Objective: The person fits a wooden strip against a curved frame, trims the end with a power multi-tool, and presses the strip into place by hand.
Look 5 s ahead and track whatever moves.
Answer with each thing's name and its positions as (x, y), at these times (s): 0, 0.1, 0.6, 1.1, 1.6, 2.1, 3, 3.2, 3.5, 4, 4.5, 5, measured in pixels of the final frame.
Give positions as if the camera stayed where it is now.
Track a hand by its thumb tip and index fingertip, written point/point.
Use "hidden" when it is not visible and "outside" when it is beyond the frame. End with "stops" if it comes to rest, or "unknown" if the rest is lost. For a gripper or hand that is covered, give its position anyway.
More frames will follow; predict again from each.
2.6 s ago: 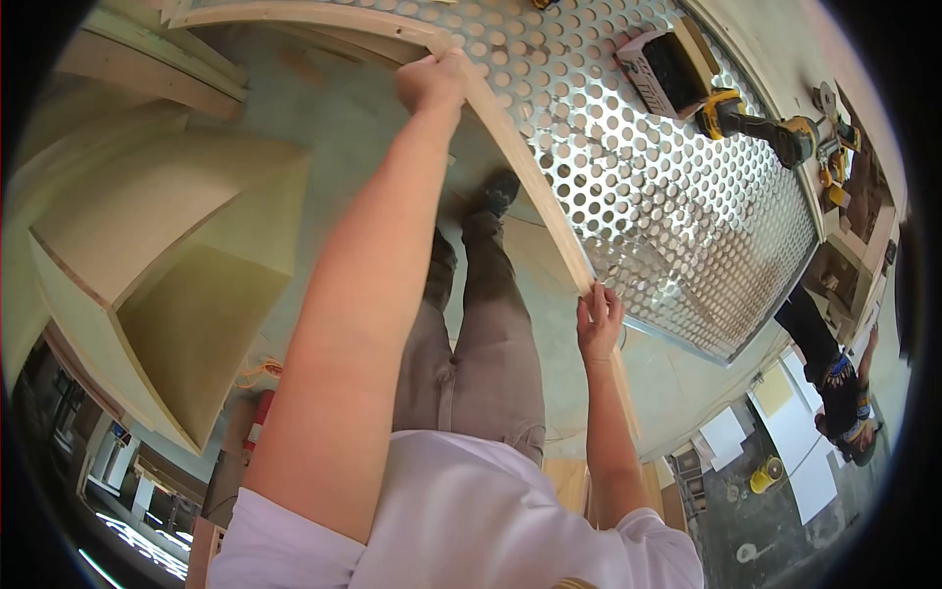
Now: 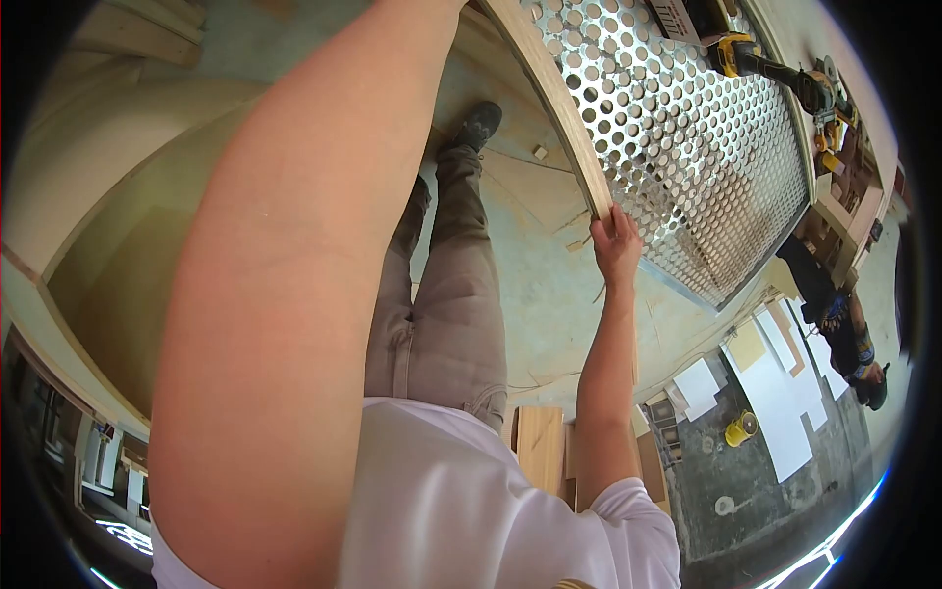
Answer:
long wooden strip: (580, 150) (581, 151) (591, 166) (597, 176) (596, 176) (589, 165) (569, 131) (568, 128) (565, 124) (567, 121) stops
right hand: (595, 222)/(611, 204) (596, 223)/(612, 204) (600, 238)/(621, 222) (607, 243)/(620, 236) (605, 245)/(616, 237) stops

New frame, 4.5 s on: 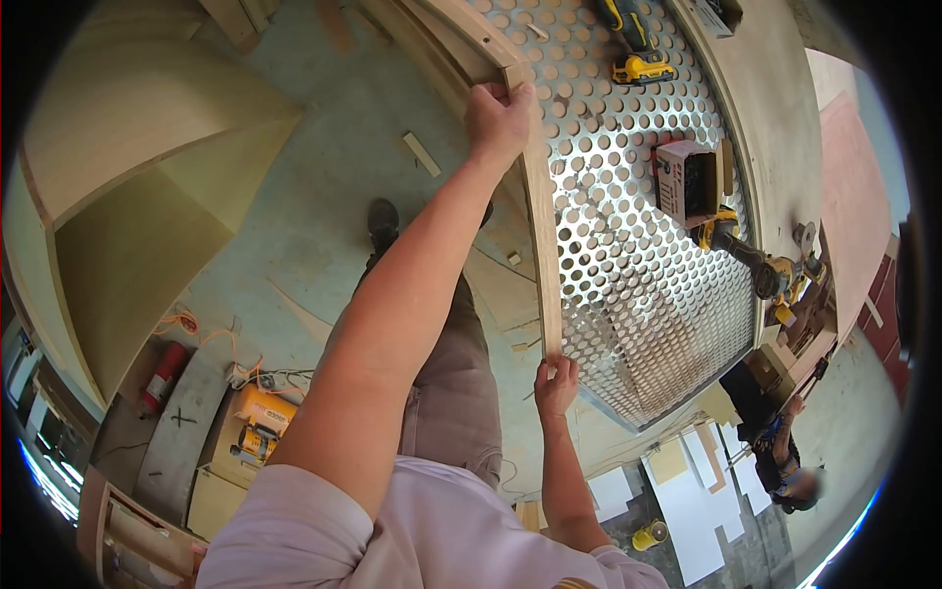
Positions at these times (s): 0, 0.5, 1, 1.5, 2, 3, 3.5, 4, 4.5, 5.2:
long wooden strip: (548, 268) (549, 265) (545, 259) (546, 253) (545, 235) (546, 231) (550, 231) (551, 230) (553, 230) (550, 219)
right hand: (545, 364)/(556, 360) (546, 363)/(557, 359) (545, 356)/(558, 352) (538, 290)/(556, 281) (539, 275)/(559, 244) (539, 274)/(557, 244) (539, 275)/(561, 243) (540, 277)/(562, 244) (541, 276)/(563, 243) (539, 261)/(563, 228)

